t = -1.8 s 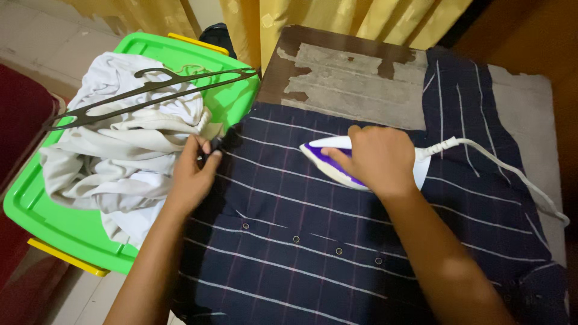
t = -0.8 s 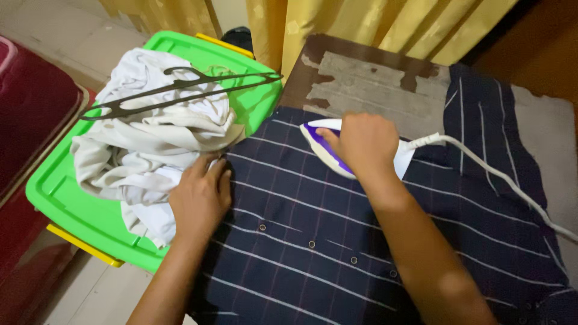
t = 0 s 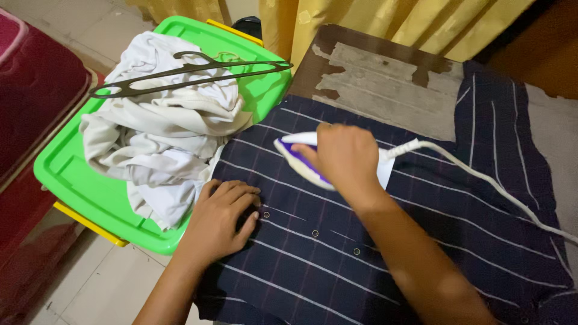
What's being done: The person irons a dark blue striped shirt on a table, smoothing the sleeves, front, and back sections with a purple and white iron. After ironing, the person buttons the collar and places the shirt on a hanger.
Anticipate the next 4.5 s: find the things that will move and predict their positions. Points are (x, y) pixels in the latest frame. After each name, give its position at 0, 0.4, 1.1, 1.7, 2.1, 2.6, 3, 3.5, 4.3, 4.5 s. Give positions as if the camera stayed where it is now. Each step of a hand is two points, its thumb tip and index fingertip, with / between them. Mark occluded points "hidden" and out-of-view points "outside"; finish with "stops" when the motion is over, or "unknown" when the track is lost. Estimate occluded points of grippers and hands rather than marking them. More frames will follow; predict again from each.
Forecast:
purple and white iron: (334, 161) (329, 159) (320, 151) (330, 136) (331, 181) (346, 155) (354, 134) (351, 175) (406, 159) (407, 162)
left hand: (255, 216)/(256, 205) (247, 206)/(233, 202) (268, 172)/(261, 154) (273, 171)/(262, 143) (269, 167)/(268, 145) (287, 181)/(279, 141) (288, 182)/(283, 148) (288, 181)/(285, 150) (288, 185)/(293, 156) (293, 184)/(295, 154)
right hand: (292, 152)/(327, 146) (288, 158)/(322, 149) (281, 148)/(312, 137) (292, 129)/(323, 123) (287, 188)/(316, 174) (313, 163)/(338, 142) (322, 137)/(348, 120) (319, 180)/(344, 161) (370, 161)/(401, 146) (373, 164)/(403, 148)

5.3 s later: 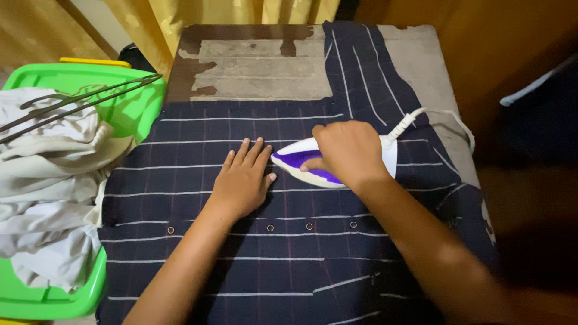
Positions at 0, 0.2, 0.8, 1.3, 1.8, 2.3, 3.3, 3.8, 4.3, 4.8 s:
purple and white iron: (336, 161) (339, 154) (354, 169) (385, 146) (383, 167) (392, 141) (397, 144) (465, 61) (489, 50) (492, 46)
dark blue striped shirt: (303, 209) (303, 209) (303, 209) (303, 209) (303, 209) (303, 209) (303, 209) (303, 209) (303, 209) (304, 193)
left hand: (273, 175)/(268, 146) (275, 174)/(270, 143) (275, 172)/(269, 141) (277, 172)/(271, 140) (309, 165)/(302, 139) (323, 150)/(321, 124) (319, 147)/(320, 124) (324, 148)/(322, 118) (346, 115)/(335, 94) (336, 108)/(326, 110)
right hand: (303, 173)/(327, 147) (307, 165)/(332, 142) (320, 181)/(345, 159) (351, 156)/(379, 135) (353, 185)/(380, 160) (358, 154)/(385, 132) (365, 161)/(389, 141) (454, 61)/(484, 70) (494, 45)/(495, 61) (501, 62)/(524, 69)

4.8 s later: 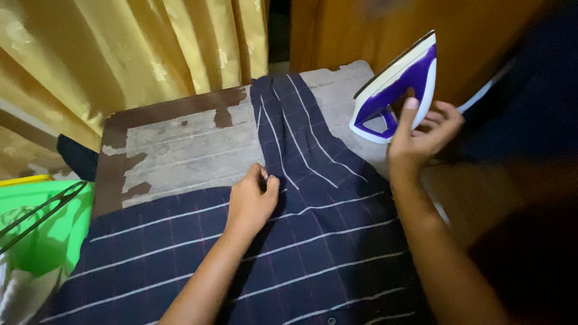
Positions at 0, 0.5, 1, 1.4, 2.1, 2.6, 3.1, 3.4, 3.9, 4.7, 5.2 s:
purple and white iron: (397, 95) (392, 100) (392, 100) (392, 100) (359, 113) (323, 182) (311, 184) (298, 159) (291, 155) (288, 143) (296, 132)
dark blue striped shirt: (275, 255) (284, 267) (281, 283) (283, 293) stops
left hand: (273, 176)/(265, 179) (271, 210)/(259, 213) (276, 247)/(264, 249) (262, 156)/(256, 137) (252, 159)/(245, 141) (253, 160)/(248, 140) (252, 162)/(247, 139) stops
right hand: (412, 104)/(435, 105) (328, 190)/(347, 165) (360, 227)/(376, 208) (398, 131)/(427, 113) (367, 109)/(380, 106) (302, 165)/(321, 151) (292, 182)/(304, 163) (279, 160)/(289, 139) (272, 155)/(286, 136) (265, 141)/(285, 123) (271, 128)/(289, 109)

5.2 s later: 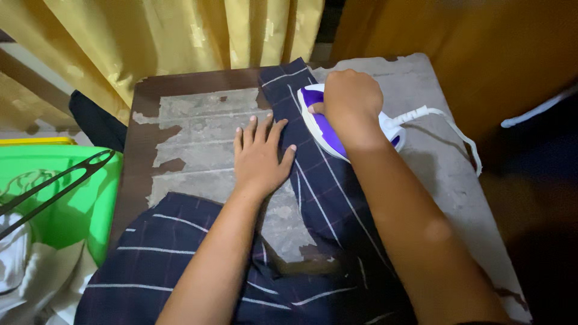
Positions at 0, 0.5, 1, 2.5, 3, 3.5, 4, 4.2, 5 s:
purple and white iron: (345, 123) (346, 133) (340, 126) (400, 212) (403, 219) (421, 234) (386, 197) (376, 175) (359, 132)
left hand: (293, 149)/(282, 119) (293, 149)/(283, 120) (291, 149)/(282, 119) (338, 179)/(344, 164) (332, 190)/(347, 167) (330, 189)/(345, 166) (305, 159)/(307, 141) (292, 148)/(288, 130) (289, 155)/(287, 124)
right hand: (313, 114)/(337, 95) (315, 124)/(336, 108) (307, 120)/(331, 100) (359, 230)/(380, 204) (366, 237)/(387, 210) (383, 273)/(393, 234) (352, 222)/(366, 190) (342, 198)/(361, 167) (324, 153)/(342, 122)

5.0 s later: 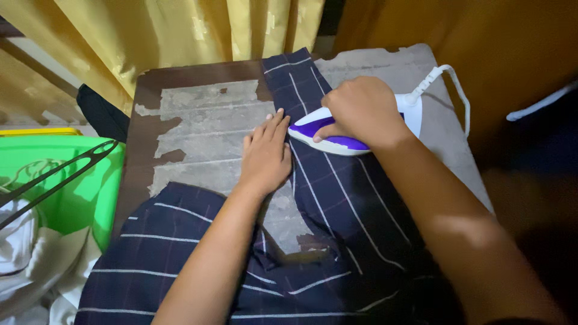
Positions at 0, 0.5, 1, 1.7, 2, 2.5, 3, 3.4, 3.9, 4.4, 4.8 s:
purple and white iron: (356, 125) (372, 172) (407, 218) (459, 158) (480, 86) (482, 69) (483, 84) stops
dark blue striped shirt: (303, 280) (303, 280) (303, 280) (303, 280) (303, 280) (303, 280) (303, 280) (343, 276) (320, 267) (318, 269) (319, 261)
left hand: (286, 147)/(285, 117) (295, 153)/(299, 127) (329, 179)/(343, 162) (330, 182)/(347, 163) (333, 182)/(348, 163) (332, 181)/(348, 162) (403, 245)/(411, 204) (422, 249)/(434, 232) (344, 177)/(335, 162) (298, 255)/(302, 225) (271, 287)/(252, 262)
right hand: (320, 145)/(339, 115) (338, 191)/(355, 163) (367, 246)/(377, 215) (424, 153)/(458, 141) (483, 76)/(489, 85) (485, 82)/(476, 80) (487, 123)/(494, 108) (525, 309)/(543, 286) (476, 313)/(494, 307) (493, 197)/(502, 189) (435, 159)/(443, 151)

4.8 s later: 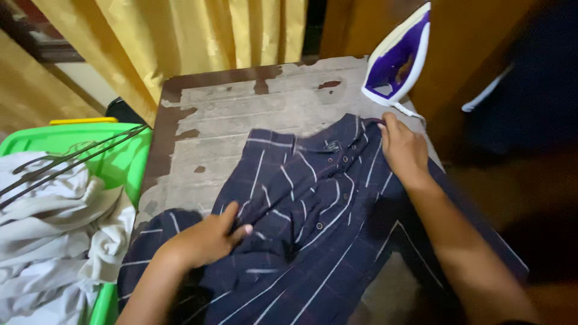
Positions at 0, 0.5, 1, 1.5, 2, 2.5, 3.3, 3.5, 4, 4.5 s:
left hand: (250, 226)/(236, 213) (247, 175)/(241, 149) (311, 165)/(308, 156) (312, 160)/(309, 152) (314, 155)/(316, 147) (313, 155)/(315, 147) (307, 164)/(322, 149) (307, 165)/(323, 147) (316, 158)/(322, 148) (296, 141)/(297, 131)
right hand: (381, 127)/(386, 120) (331, 144)/(344, 143) (321, 163)/(324, 158) (325, 158)/(325, 157) (322, 155)/(321, 154) (325, 151)/(324, 153) (334, 160)/(331, 159) (335, 160)/(332, 158) (342, 149)/(341, 150) (319, 166)/(324, 165)

